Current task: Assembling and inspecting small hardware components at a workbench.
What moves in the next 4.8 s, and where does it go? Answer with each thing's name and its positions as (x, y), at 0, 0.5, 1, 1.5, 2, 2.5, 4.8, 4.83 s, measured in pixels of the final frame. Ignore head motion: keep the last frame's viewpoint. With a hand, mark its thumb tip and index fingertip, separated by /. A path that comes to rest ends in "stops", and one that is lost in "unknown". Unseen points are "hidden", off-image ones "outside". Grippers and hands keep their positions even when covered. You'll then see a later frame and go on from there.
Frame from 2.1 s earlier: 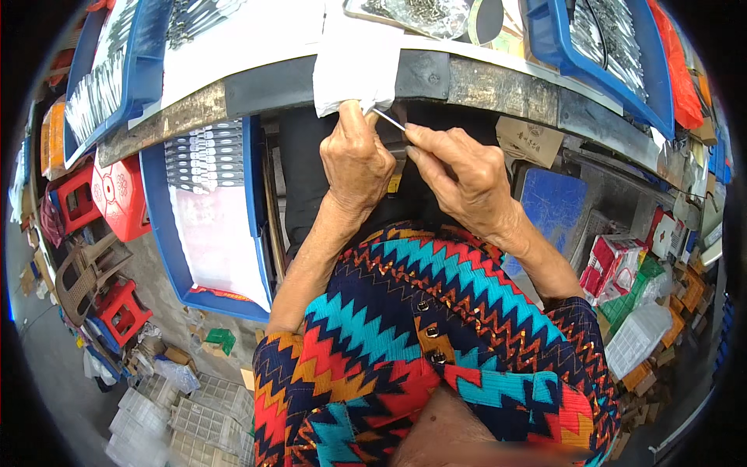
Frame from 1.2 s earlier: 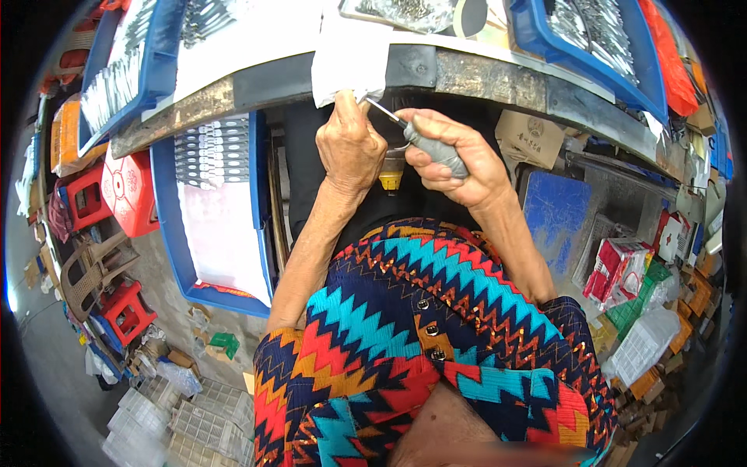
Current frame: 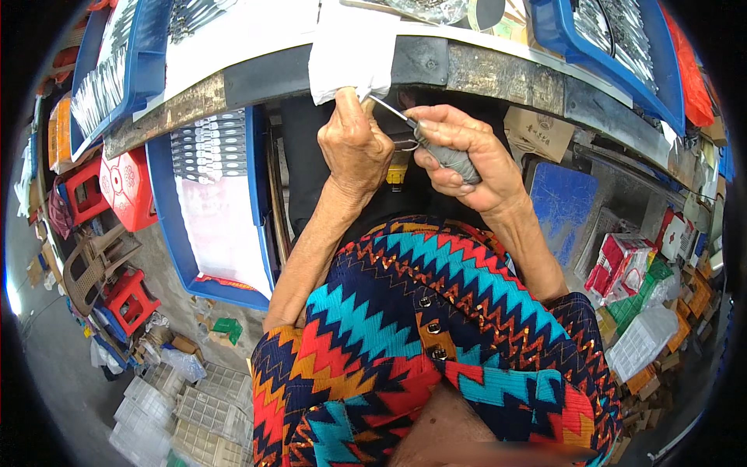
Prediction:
gray-handled screwdriver: (430, 142) (419, 137) (419, 131) (421, 130) (416, 138) (415, 145) (425, 142) (422, 139)
right hand: (431, 128)/(411, 119) (418, 135)/(407, 122) (413, 138)/(402, 119) (426, 145)/(399, 119) (410, 147)/(401, 123) (410, 149)/(397, 125) (413, 130)/(403, 110) (411, 132)/(402, 113)

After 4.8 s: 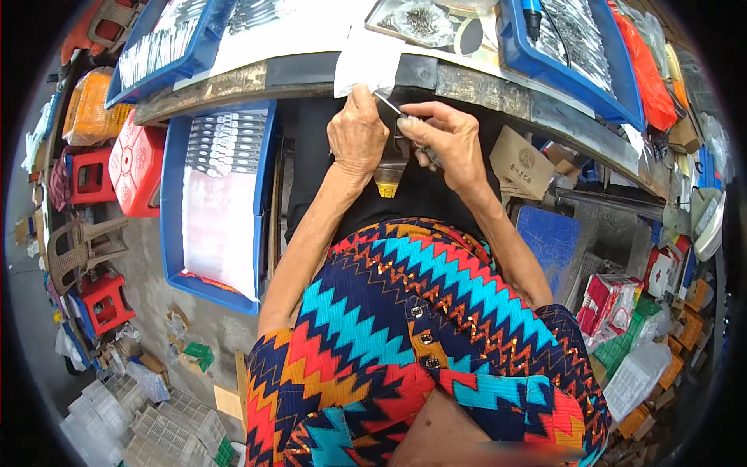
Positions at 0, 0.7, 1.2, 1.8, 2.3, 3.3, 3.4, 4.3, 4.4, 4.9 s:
gray-handled screwdriver: (416, 133) (415, 140) (409, 143) (388, 142) (375, 147) (355, 163) (356, 164) (355, 164) (356, 162) (359, 159)
silver metal nippers: hidden hidden hidden (341, 153) (345, 150) (334, 170) (334, 170) (330, 166) stops
left hand: (368, 105)/(365, 102) (369, 104)/(366, 101) (368, 100)/(363, 98) (340, 123)/(350, 125) (338, 135)/(345, 135) (336, 180)/(339, 189) stops
right hand: (407, 124)/(401, 113) (408, 118)/(398, 114) (404, 124)/(388, 131) (365, 157)/(370, 149) (356, 164)/(361, 149) (346, 178)/(344, 163) stops

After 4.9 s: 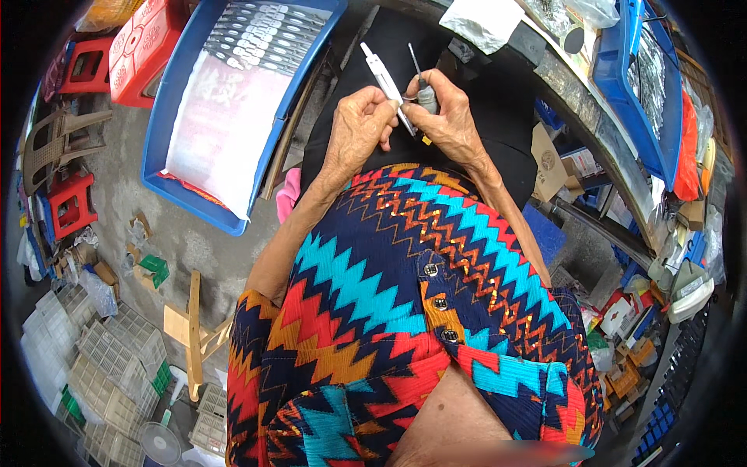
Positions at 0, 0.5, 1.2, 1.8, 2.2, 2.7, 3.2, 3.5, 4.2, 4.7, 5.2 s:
silver metal nippers: (386, 86) (381, 85) (247, 87) (250, 84) (256, 81) (265, 79) stops
left hand: (398, 105)/(394, 115) (397, 100)/(389, 112) (245, 72)/(251, 83) (249, 79)/(250, 87) (250, 74)/(252, 83) (261, 73)/(263, 81) (258, 77)/(256, 80) (258, 74)/(240, 74) (267, 74)/(247, 74) (277, 77)/(246, 73) (283, 82)/(248, 77)

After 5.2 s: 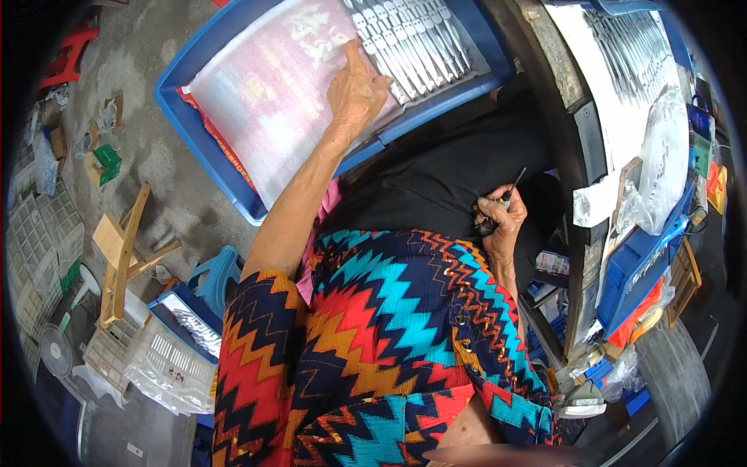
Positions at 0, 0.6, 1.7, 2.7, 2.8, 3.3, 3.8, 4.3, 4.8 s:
left hand: (385, 80)/(356, 47) (389, 99)/(375, 43) (392, 97)/(368, 40) (366, 31)/(339, 10) (349, 8)/outside (349, 9)/outside (349, 10)/outside (365, 31)/outside (359, 27)/(348, 5)

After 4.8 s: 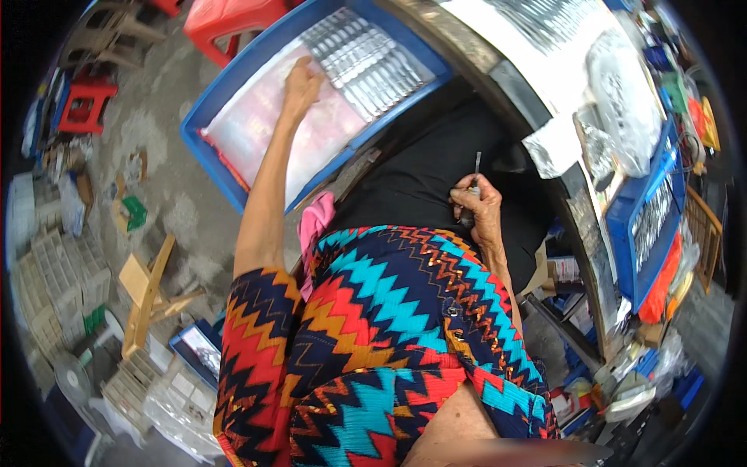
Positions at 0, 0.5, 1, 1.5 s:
gray-handled screwdriver: (474, 191) (470, 211) (610, 206) hidden
left hand: (323, 74)/(314, 60) (437, 123)/(444, 110) (496, 149)/(511, 140) (474, 154)/(487, 146)
right hand: (455, 193)/(460, 189) (460, 222)/(466, 203) (590, 211)/(614, 197) (593, 179)/(613, 181)

